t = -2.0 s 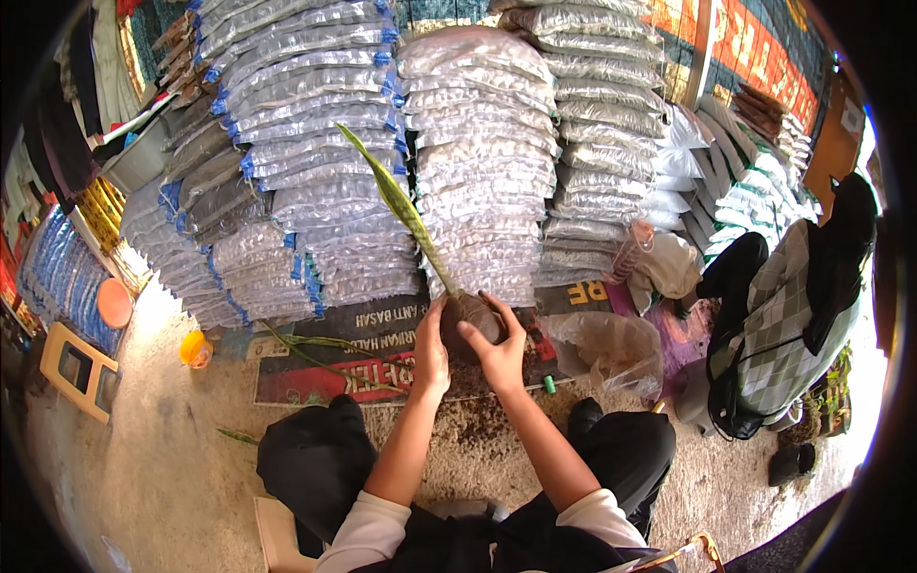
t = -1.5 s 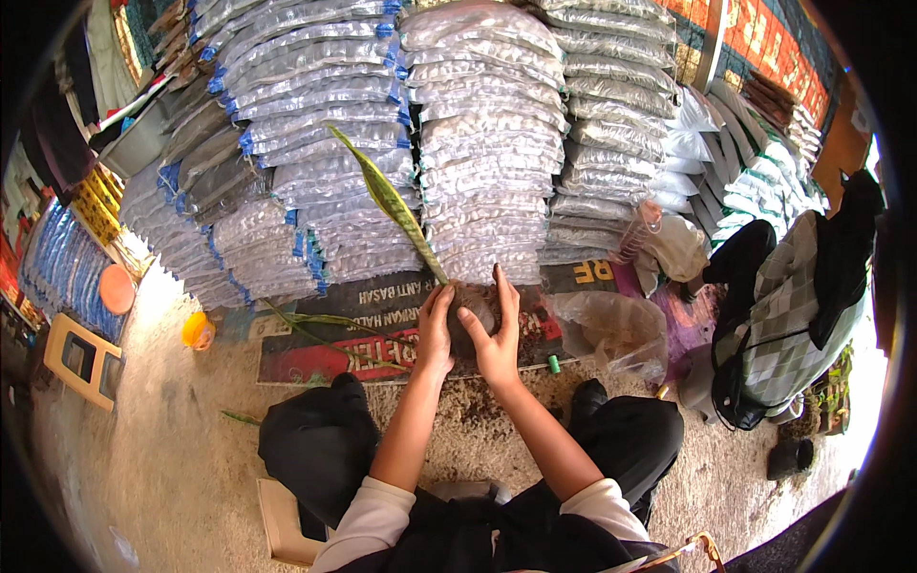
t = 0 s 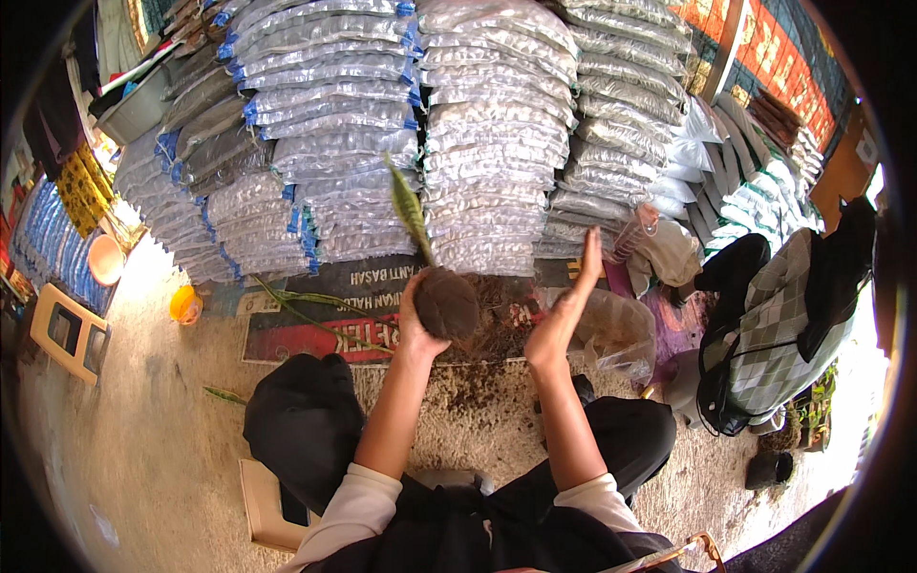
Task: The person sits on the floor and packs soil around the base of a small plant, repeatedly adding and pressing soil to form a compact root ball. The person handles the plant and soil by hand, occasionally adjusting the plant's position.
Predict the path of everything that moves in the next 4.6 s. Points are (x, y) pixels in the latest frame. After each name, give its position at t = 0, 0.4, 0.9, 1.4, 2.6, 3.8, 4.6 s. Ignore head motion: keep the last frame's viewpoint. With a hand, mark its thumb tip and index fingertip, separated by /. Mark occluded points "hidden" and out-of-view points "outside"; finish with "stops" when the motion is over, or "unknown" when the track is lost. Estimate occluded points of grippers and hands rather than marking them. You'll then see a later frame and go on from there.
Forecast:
snake plant with soil root ball: (446, 302) (455, 306) (459, 296) (455, 305) (481, 296) (466, 308) (459, 315)
left hand: (420, 273)/(445, 269) (430, 276)/(452, 275) (417, 275)/(453, 268) (421, 269)/(454, 267) (434, 276)/(466, 272) (449, 285)/(473, 285) (426, 286)/(453, 281)
right hand: (572, 294)/(595, 233) (538, 291)/(556, 239) (449, 316)/(480, 267) (474, 312)/(529, 254) (474, 305)/(501, 267) (448, 336)/(485, 259) (527, 273)/(536, 247)

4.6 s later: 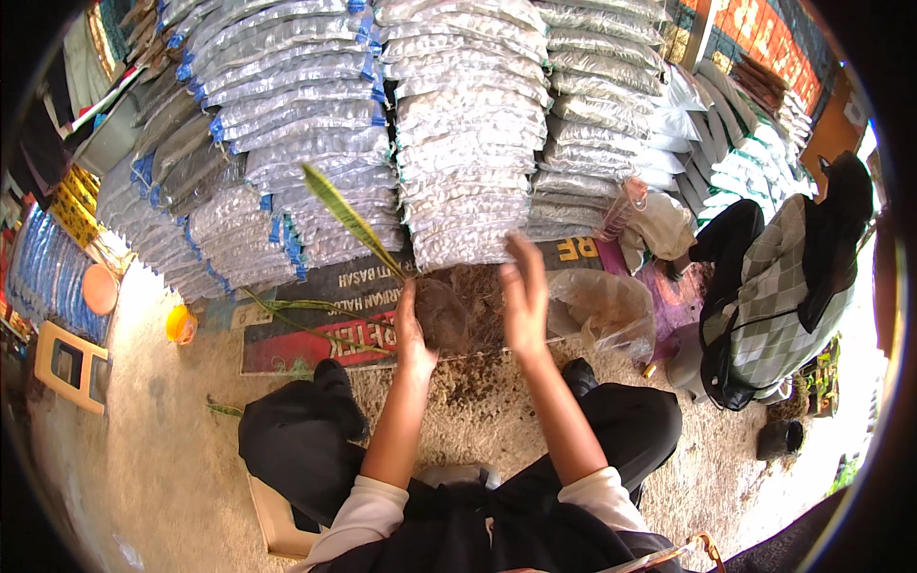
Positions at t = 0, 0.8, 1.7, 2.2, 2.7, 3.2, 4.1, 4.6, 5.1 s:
left hand: (405, 286)/(432, 278) (415, 290)/(441, 280) (402, 289)/(446, 276) (402, 290)/(437, 283) (413, 289)/(446, 280) (406, 289)/(442, 280) (440, 291)/(454, 289) (414, 288)/(434, 281) (392, 283)/(424, 267)
right hand: (505, 265)/(514, 235) (483, 307)/(489, 263) (455, 314)/(487, 256) (439, 328)/(457, 283) (447, 337)/(470, 282) (446, 326)/(463, 280) (443, 315)/(473, 255) (415, 353)/(434, 284) (414, 341)/(449, 283)

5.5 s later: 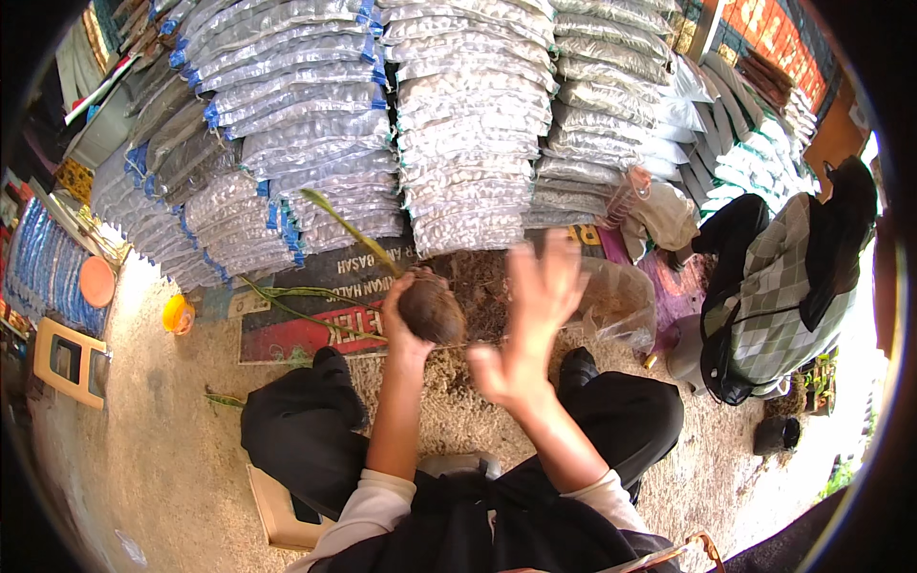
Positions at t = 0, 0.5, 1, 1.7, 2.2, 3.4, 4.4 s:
snake plant with soil root ball: (430, 307) (439, 304) (447, 300) (460, 292) (460, 300) (467, 308) (458, 308)
left hand: (402, 277)/(423, 271) (431, 291)/(443, 280) (399, 283)/(424, 263) (416, 275)/(434, 254) (429, 286)/(448, 276) (425, 286)/(451, 275) (426, 278)/(451, 273)
right hand: (445, 339)/(510, 245) (413, 329)/(457, 252) (450, 306)/(460, 271) (448, 307)/(472, 265) (450, 309)/(472, 273) (457, 310)/(472, 275) (468, 300)/(486, 269)

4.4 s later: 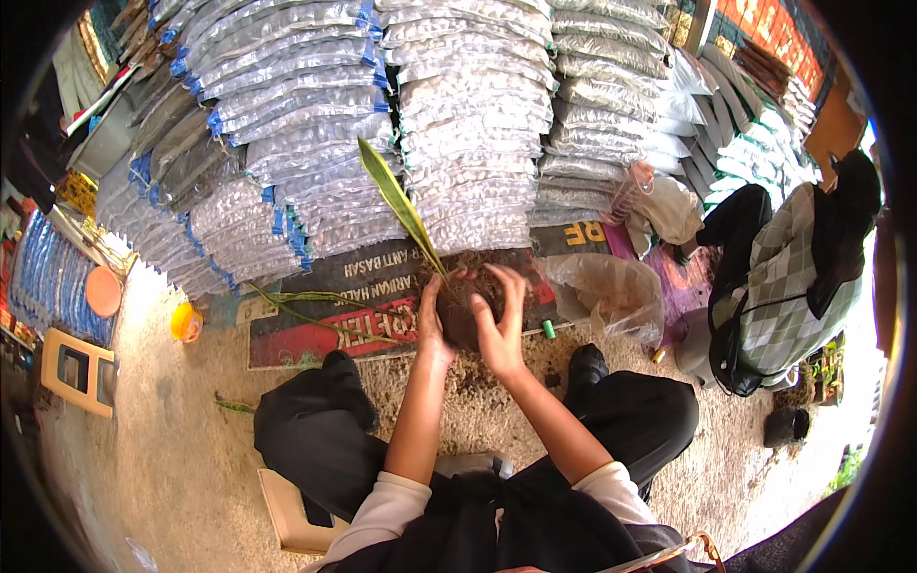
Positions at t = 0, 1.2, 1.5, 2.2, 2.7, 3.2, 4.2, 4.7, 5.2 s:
snake plant with soil root ball: (466, 308) (436, 320) (447, 310) (450, 311) (460, 303) (458, 309) (467, 301) (475, 316) (467, 307)
left hand: (432, 279)/(457, 274) (416, 286)/(435, 286) (423, 286)/(448, 280) (412, 287)/(449, 282) (415, 282)/(455, 264) (433, 286)/(453, 280) (421, 283)/(462, 270) (446, 294)/(463, 291) (429, 291)/(455, 282)
right hand: (476, 300)/(492, 267) (490, 291)/(504, 239) (442, 324)/(457, 278) (442, 324)/(455, 276) (448, 321)/(474, 267) (443, 329)/(460, 276) (456, 320)/(477, 271) (459, 330)/(477, 285) (459, 315)/(476, 275)

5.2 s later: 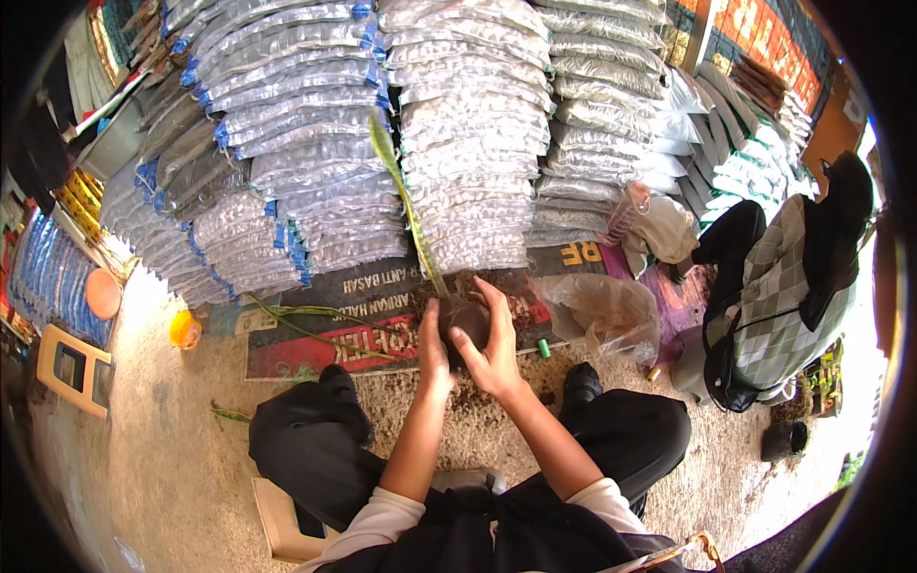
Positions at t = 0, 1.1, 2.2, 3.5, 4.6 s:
snake plant with soil root ball: (463, 324) (455, 347) (425, 359) (410, 365) (417, 363)
clump of brown fibrous soil: hidden hidden hidden (457, 305) (505, 309)
left hand: (427, 308)/(451, 300) (436, 313)/(452, 315) (398, 343)/(420, 340) (384, 357)/(398, 348) (393, 352)/(406, 348)
right hand: (455, 331)/(472, 293) (535, 304)/(560, 244) (431, 372)/(437, 346) (454, 307)/(444, 287) (512, 303)/(519, 297)

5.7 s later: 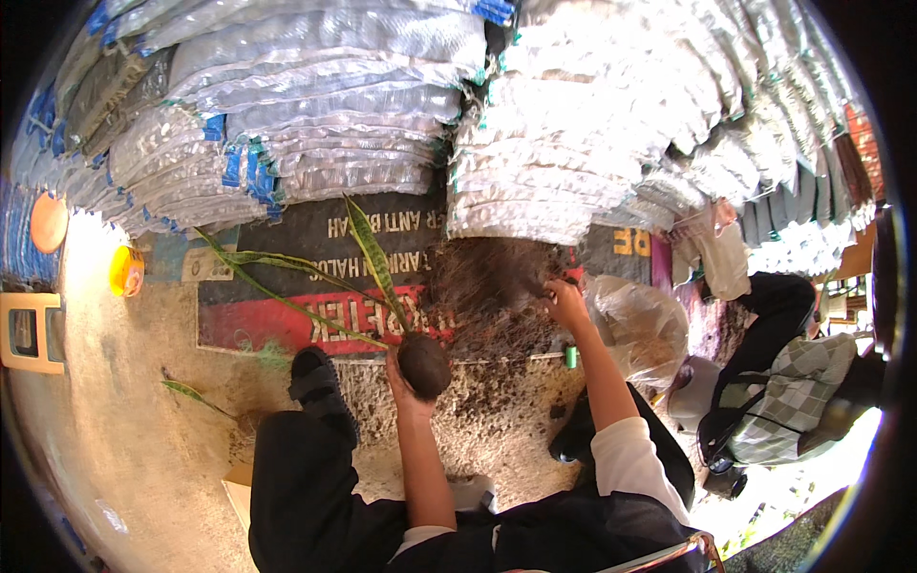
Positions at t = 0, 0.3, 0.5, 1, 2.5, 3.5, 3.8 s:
snake plant with soil root ball: (423, 364) (459, 359) (492, 366) (539, 423) (515, 405) (506, 393) (525, 440)
clump of brown fibrous soil: (524, 284) (566, 300) (600, 289) (530, 428) (566, 419) (632, 453) hidden
left hand: (389, 348)/(411, 335) (426, 339)/(458, 328) (455, 342)/(494, 333) (487, 414)/(531, 374) (495, 369)/(464, 329) (509, 390)/(481, 343) (492, 389)/(495, 357)
right hand: (546, 302)/(546, 286) (578, 310)/(581, 294) (611, 302)/(613, 283) (588, 447)/(577, 409) (557, 424)/(569, 377) (624, 455)/(637, 419) (581, 469)/(619, 440)

